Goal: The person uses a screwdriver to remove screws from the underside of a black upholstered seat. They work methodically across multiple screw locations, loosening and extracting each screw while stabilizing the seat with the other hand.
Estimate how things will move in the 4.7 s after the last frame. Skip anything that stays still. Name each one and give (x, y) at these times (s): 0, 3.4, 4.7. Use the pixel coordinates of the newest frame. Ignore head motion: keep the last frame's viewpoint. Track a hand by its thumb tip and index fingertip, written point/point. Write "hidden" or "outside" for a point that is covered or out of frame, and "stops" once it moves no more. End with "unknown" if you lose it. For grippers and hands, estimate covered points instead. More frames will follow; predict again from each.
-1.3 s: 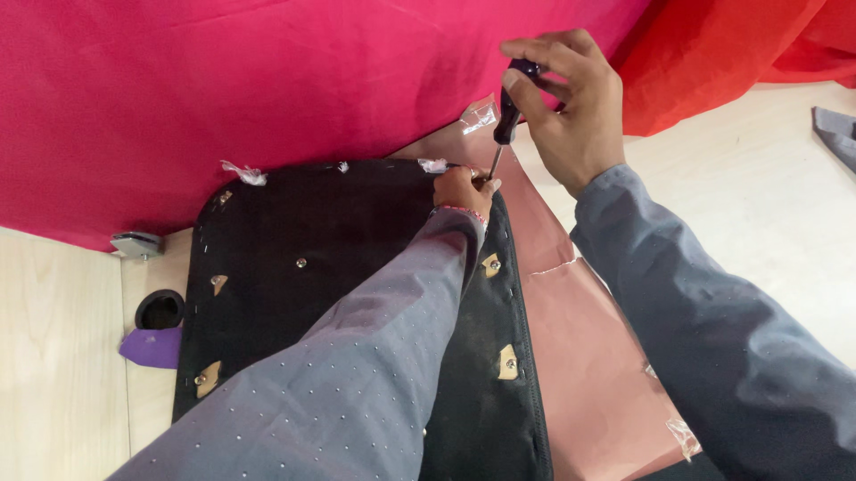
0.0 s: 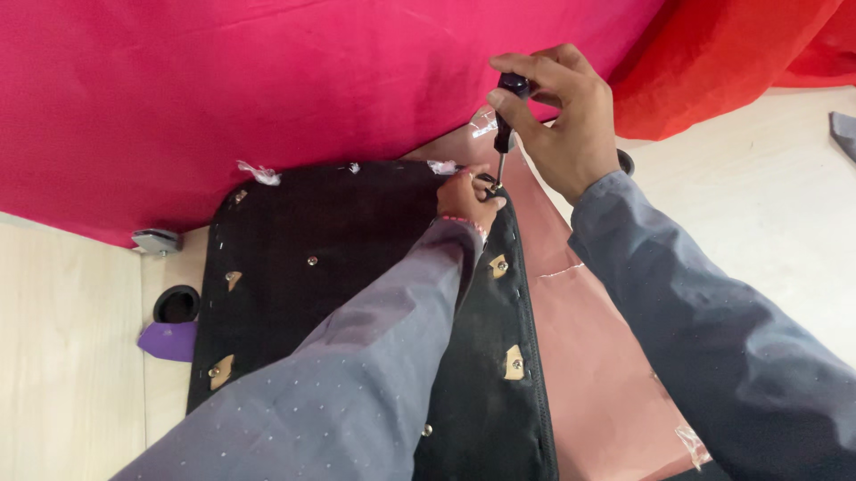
black-handled screwdriver: (504, 131) (497, 158) (497, 154)
left hand: (503, 201)/(487, 170) (418, 364)/(356, 263) unknown
right hand: (504, 100)/(496, 58) (505, 116)/(486, 80) (502, 114)/(492, 81)

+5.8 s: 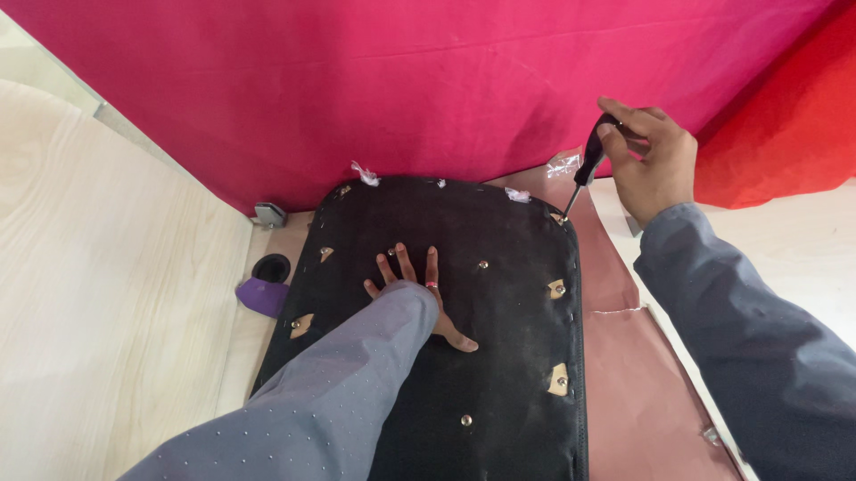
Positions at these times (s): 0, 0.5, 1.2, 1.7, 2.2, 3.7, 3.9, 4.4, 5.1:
black-handled screwdriver: (587, 167) (587, 167) (582, 167) (579, 170) (582, 169) (596, 156) (592, 153) (601, 151) (595, 161)
right hand: (603, 126)/(600, 96) (598, 133)/(601, 110) (596, 130)/(594, 100) (580, 147)/(581, 117) (592, 138)/(587, 109) (601, 136)/(604, 108) (610, 143)/(602, 105) (616, 136)/(615, 104) (618, 137)/(620, 107)

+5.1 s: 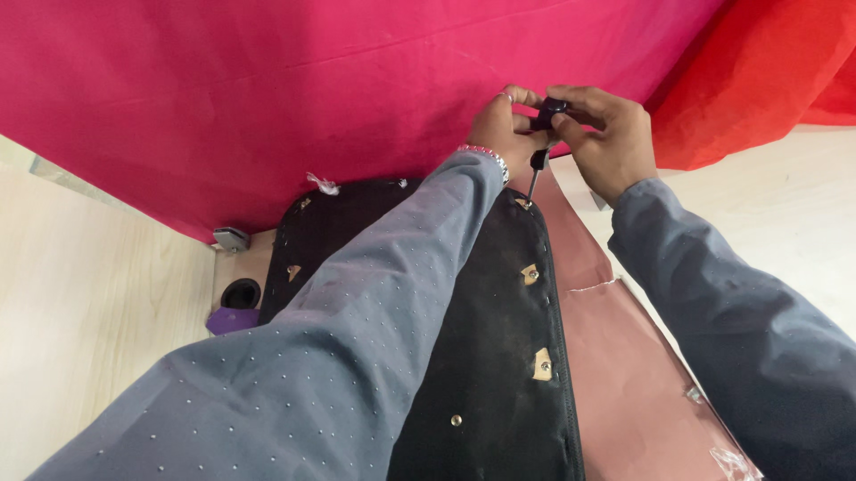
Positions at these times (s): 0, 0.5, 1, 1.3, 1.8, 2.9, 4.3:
black-handled screwdriver: (542, 147) (551, 145) (532, 139) (539, 140) (556, 134) (555, 130) (548, 132)
left hand: (558, 133)/(541, 106) (558, 129)/(538, 103) (544, 138)/(519, 116) (547, 140)/(531, 114) (574, 140)/(561, 100) (570, 125)/(557, 105) (557, 124)/(544, 102)
right hand: (558, 121)/(555, 92) (560, 123)/(549, 92) (533, 120)/(531, 88) (535, 125)/(540, 99) (557, 118)/(576, 103) (561, 114)/(575, 100) (563, 116)/(553, 91)

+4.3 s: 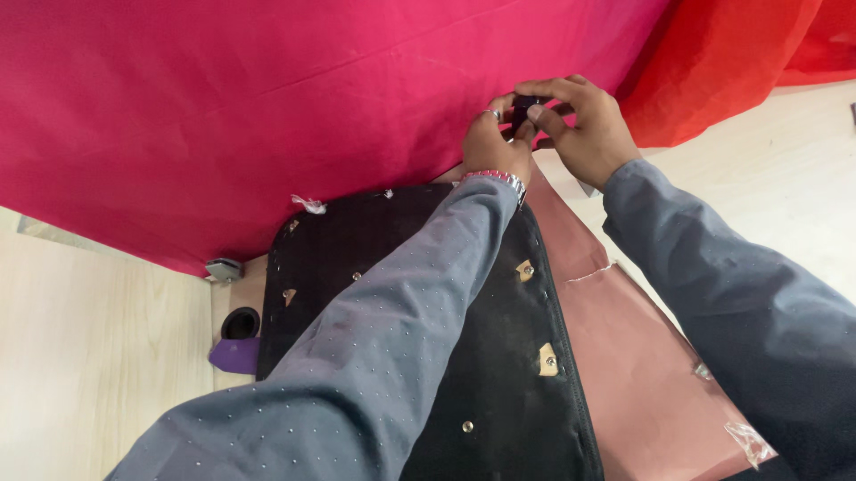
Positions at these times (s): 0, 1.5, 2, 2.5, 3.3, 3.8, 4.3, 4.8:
left hand: (531, 121)/(516, 99) (544, 132)/(523, 86) (535, 139)/(521, 83) (525, 126)/(514, 110) (522, 133)/(512, 115) (531, 137)/(511, 104) (541, 128)/(527, 107) (530, 134)/(509, 103)
right hand: (534, 114)/(521, 89) (531, 115)/(538, 93) (529, 125)/(534, 96) (529, 111)/(529, 88) (530, 121)/(516, 89) (527, 119)/(518, 98) (546, 118)/(539, 88) (519, 113)/(520, 94)

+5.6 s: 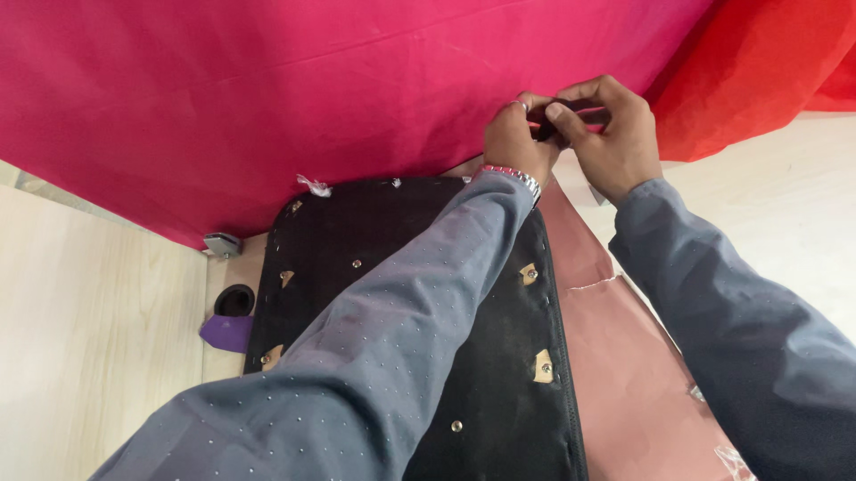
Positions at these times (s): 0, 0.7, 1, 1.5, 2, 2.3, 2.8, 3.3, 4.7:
right hand: (550, 115)/(564, 103) (559, 114)/(564, 90) (547, 114)/(564, 101) (561, 115)/(568, 101) (547, 123)/(566, 103) (564, 122)/(565, 84) (558, 127)/(564, 97) (567, 119)/(572, 98) (548, 119)/(548, 98)

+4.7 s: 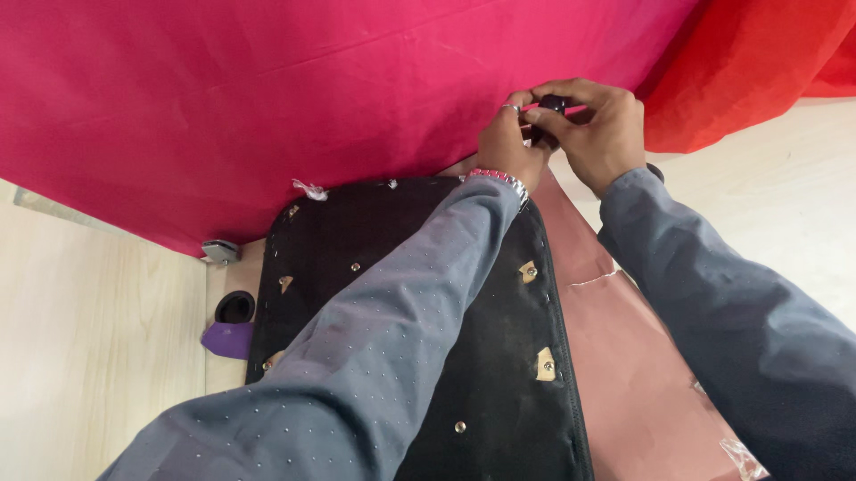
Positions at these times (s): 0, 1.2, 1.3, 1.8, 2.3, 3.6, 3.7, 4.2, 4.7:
left hand: (555, 134)/(535, 93) (563, 135)/(547, 89) (562, 139)/(545, 96) (551, 139)/(536, 125) (545, 130)/(535, 105) (557, 134)/(537, 106) (557, 132)/(539, 108) (552, 130)/(532, 103) (555, 131)/(542, 98)
right hand: (536, 115)/(536, 92) (552, 122)/(551, 89) (548, 122)/(551, 94) (542, 112)/(531, 96) (545, 112)/(541, 88) (540, 118)/(551, 93) (536, 118)/(559, 94) (540, 115)/(564, 97) (542, 119)/(544, 90)

